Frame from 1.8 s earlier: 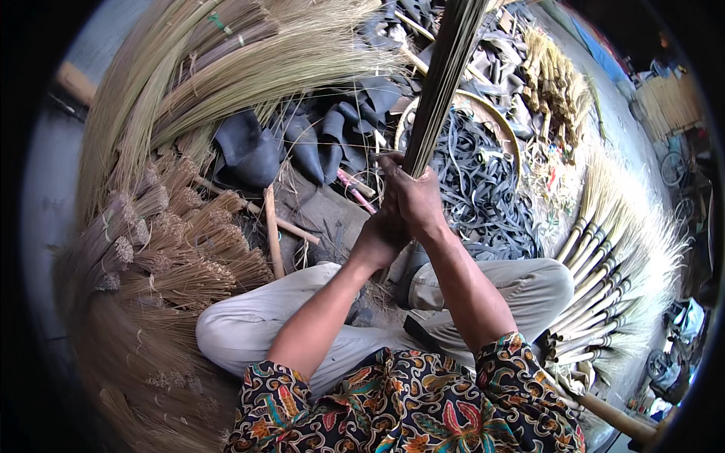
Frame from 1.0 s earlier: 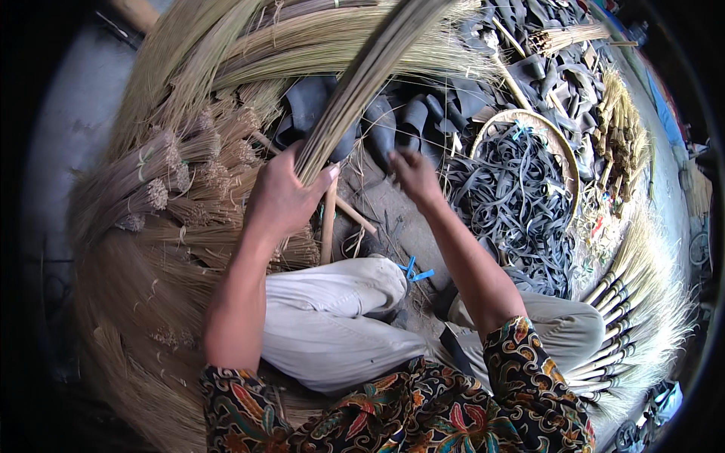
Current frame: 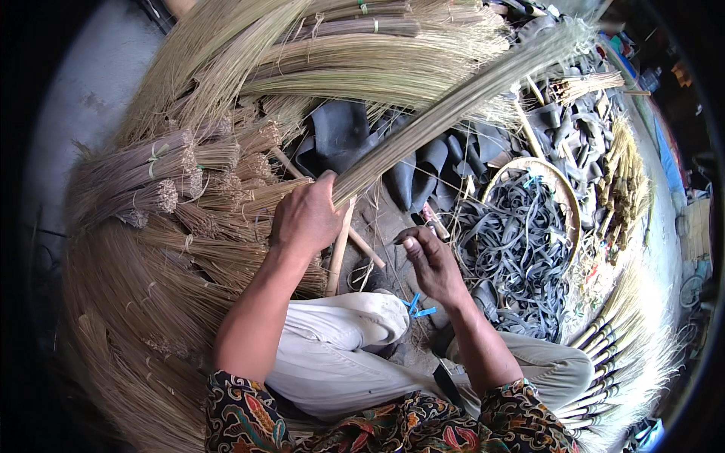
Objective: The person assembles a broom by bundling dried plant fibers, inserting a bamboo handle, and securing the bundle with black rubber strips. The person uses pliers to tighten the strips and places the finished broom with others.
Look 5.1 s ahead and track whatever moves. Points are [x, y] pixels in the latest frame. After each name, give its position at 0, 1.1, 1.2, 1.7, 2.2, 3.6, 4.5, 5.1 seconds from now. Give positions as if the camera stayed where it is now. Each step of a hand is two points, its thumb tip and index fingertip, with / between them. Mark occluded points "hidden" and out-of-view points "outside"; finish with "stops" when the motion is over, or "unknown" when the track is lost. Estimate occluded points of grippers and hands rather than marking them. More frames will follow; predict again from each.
bundle of dried plant fibers: [436, 119] [486, 157] [494, 160] [520, 198] [502, 190] [515, 167] [516, 160] [554, 227]
black rubber strip: [399, 239] [390, 230] [397, 240] [411, 261] [400, 236] [413, 251] [420, 225] [432, 286]
left hand: [346, 199]/[335, 188] [377, 229]/[371, 209] [389, 248]/[382, 216] [428, 292]/[417, 257] [392, 241]/[395, 234] [427, 286]/[423, 271] [413, 240]/[395, 218] [436, 300]/[442, 302]
right hand: [405, 241]/[400, 241] [408, 257]/[398, 262] [418, 269]/[415, 269] [430, 249]/[430, 236] [398, 227]/[397, 239] [430, 263]/[414, 246] [432, 249]/[427, 252] [454, 264]/[449, 259]

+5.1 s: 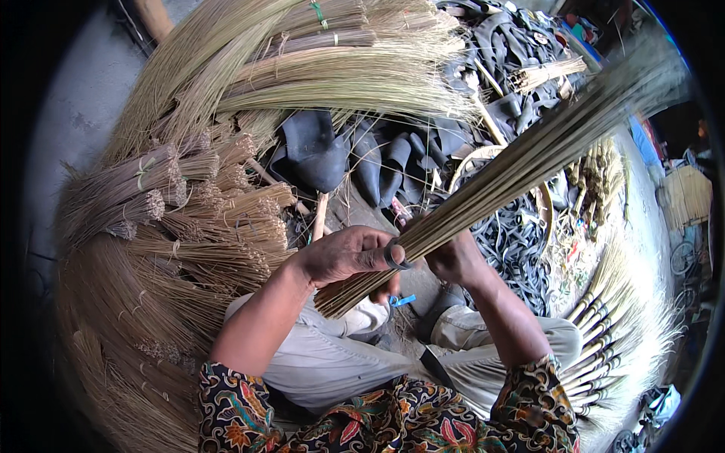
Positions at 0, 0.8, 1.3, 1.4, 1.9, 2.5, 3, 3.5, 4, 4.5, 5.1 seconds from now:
bundle of dried plant fibers: [498, 183] [447, 166] [407, 91] [399, 88] [405, 100] [284, 110] [322, 106] [339, 116] [460, 121] [642, 121] hidden
black rubber strip: [395, 255] [387, 216] [375, 177] [370, 176] [368, 182] [348, 241] [387, 231] [418, 237] [433, 240] hidden hidden
left hand: [396, 260]/[407, 269] [393, 224]/[372, 212] [384, 186]/[374, 188] [380, 184]/[369, 190] [385, 192]/[372, 187] [346, 168]/[345, 175] [387, 148]/[369, 153] [391, 197]/[382, 212] [440, 201]/[416, 172] [293, 251]/[285, 230] [381, 321]/[365, 284]
right hand: [416, 236]/[410, 231] [401, 218]/[403, 214] [393, 193]/[403, 192] [390, 192]/[397, 189] [393, 191]/[397, 175] [336, 273]/[343, 263] [383, 264]/[406, 211] [455, 246]/[451, 241] [416, 258]/[428, 242] [640, 204]/[636, 202] [537, 243]/[536, 256]

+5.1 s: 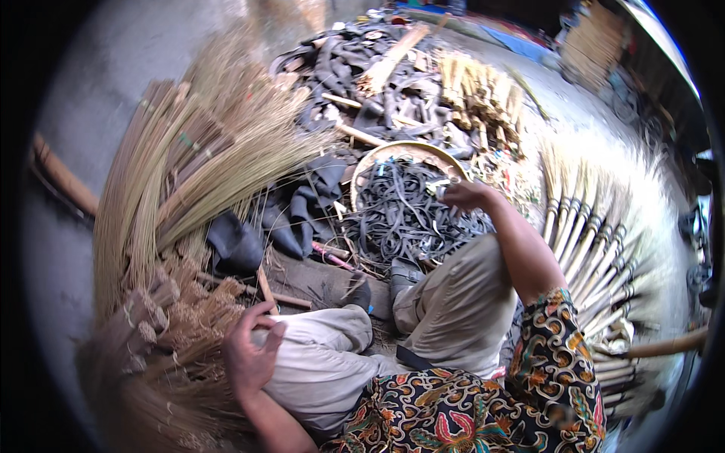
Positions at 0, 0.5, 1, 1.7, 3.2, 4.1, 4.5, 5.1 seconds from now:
bundle of green-brown plant fibers: hidden hidden hidden [523, 452] [518, 452] [644, 389] [641, 236] [606, 245]
large knife with red and white handle: hidden hidden hidden [536, 372] [536, 372] [536, 372] [524, 369] [508, 365]
left hand: [288, 324]/[270, 306] [355, 298]/[343, 299] [391, 290]/[376, 293] [358, 205]/[356, 212] [456, 211]/[442, 207] [604, 300]/[605, 289] [675, 281]/[671, 296] [612, 269]/[606, 272]
right hand: [434, 199]/[447, 209] [473, 202]/[478, 211] [562, 254]/[564, 257] outside [493, 438]/outside [570, 440]/[574, 445] [621, 337]/[641, 329] [476, 369]/[499, 362]

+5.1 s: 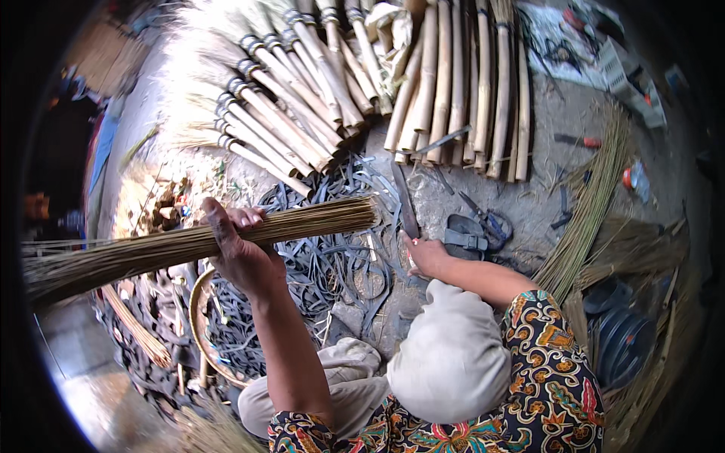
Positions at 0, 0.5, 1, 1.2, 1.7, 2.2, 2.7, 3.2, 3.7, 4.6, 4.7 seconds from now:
bundle of green-brown plant fibers: [176, 247] [240, 167] [344, 101] [345, 105] [355, 127] [352, 129] [353, 129] [351, 125] [354, 127] [354, 118] [369, 117]
large knife with red and white handle: [408, 221] [488, 196] [550, 207] stops
small handful of green fibers: [595, 210] [595, 210] [595, 210] [595, 210] [595, 210] [595, 210] [600, 227] [609, 217] [616, 219] [627, 185] [591, 166]
left hand: [209, 207]/[221, 204] [302, 147]/[307, 146] [431, 143]/[427, 155] [430, 146]/[425, 160] [422, 147]/[418, 162] [418, 148]/[414, 163] [415, 145]/[412, 160] [417, 145]/[414, 159] [417, 144]/[413, 158] [391, 113]/[398, 130] [405, 115]/[413, 133]
right hand: [409, 268]/[403, 233] [484, 220]/[496, 203] [527, 223]/[553, 219] [503, 168]/[507, 176] [558, 242]/[569, 251] [557, 274]/[569, 282] [571, 277]/[576, 283] [579, 271]/[583, 280] [590, 268]/[589, 277] [599, 246]/[601, 245] [573, 236]/[576, 230]

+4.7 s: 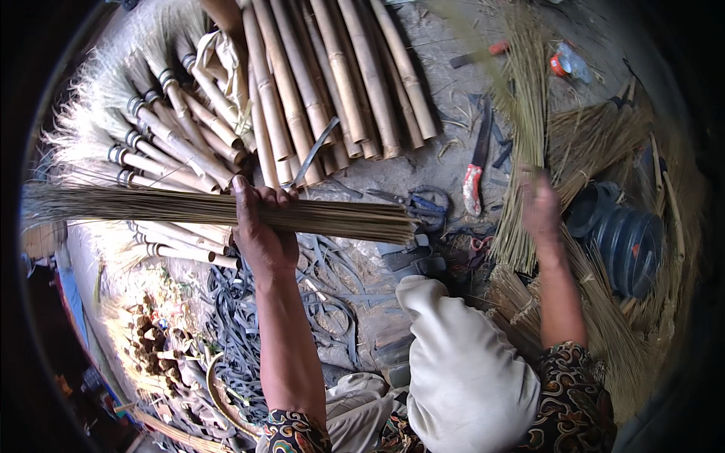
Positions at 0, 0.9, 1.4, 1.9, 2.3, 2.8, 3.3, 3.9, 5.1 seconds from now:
bundle of green-brown plant fibers: [204, 208] [202, 203] [163, 244] [271, 99] [185, 160] [189, 191] [203, 133] [197, 163] [186, 211]
left hand: [232, 183]/[256, 192] [247, 170]/[261, 180] [252, 205]/[256, 217] [346, 191]/[335, 169] [335, 180]/[318, 169] [307, 172]/[307, 176] [305, 165]/[307, 182] [298, 185]/[299, 185] [195, 181]/[207, 190]
right hand: [521, 179]/[522, 167] [435, 219]/[478, 147] [306, 260]/[298, 196] [261, 213]/[258, 154] [225, 214]/[221, 183] [271, 241]/[260, 154] [330, 240]/[332, 224] [335, 259]/[335, 247] [350, 212]/[358, 198]

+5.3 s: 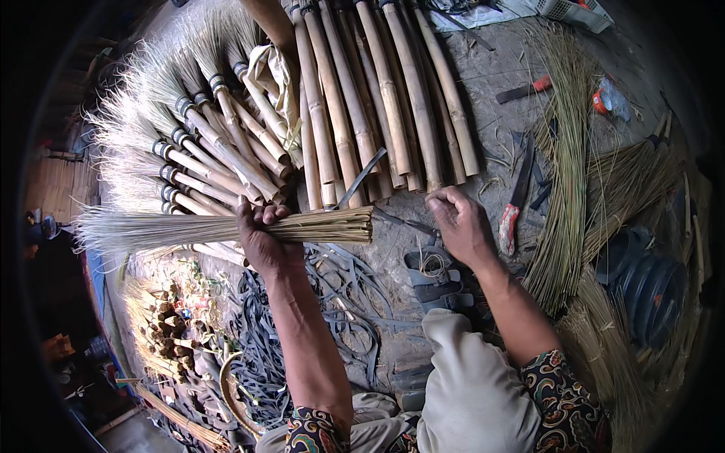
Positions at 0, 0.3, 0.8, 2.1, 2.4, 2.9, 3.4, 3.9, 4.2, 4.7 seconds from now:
bundle of green-brown plant fibers: [224, 229] [228, 199] [344, 94] [470, 31] [536, 4] [151, 344] [224, 354] [261, 396] stops
bamboo broom handle with fiber tuft: [386, 91] [386, 91] hidden [400, 80] [433, 70] [213, 355] [301, 358] [318, 362] [327, 359] [330, 361]
left hand: [238, 200]/[249, 207] [328, 193]/[332, 208] [429, 201]/[409, 198] [402, 264]/[381, 247] [384, 323]/[358, 289] [184, 406]/[172, 378] [265, 396]/[262, 374] [262, 384]/[264, 382] [265, 384]/[260, 376] [265, 390]/[257, 374]
right hand: [420, 208]/[431, 192] [374, 258]/[379, 212] [383, 260]/[386, 251] [451, 86]/[421, 89] [425, 209]/[421, 172] [280, 368]/[271, 335] [297, 367]/[295, 352] [313, 350]/[293, 343] [274, 376]/[278, 364] [298, 406]/[277, 382]

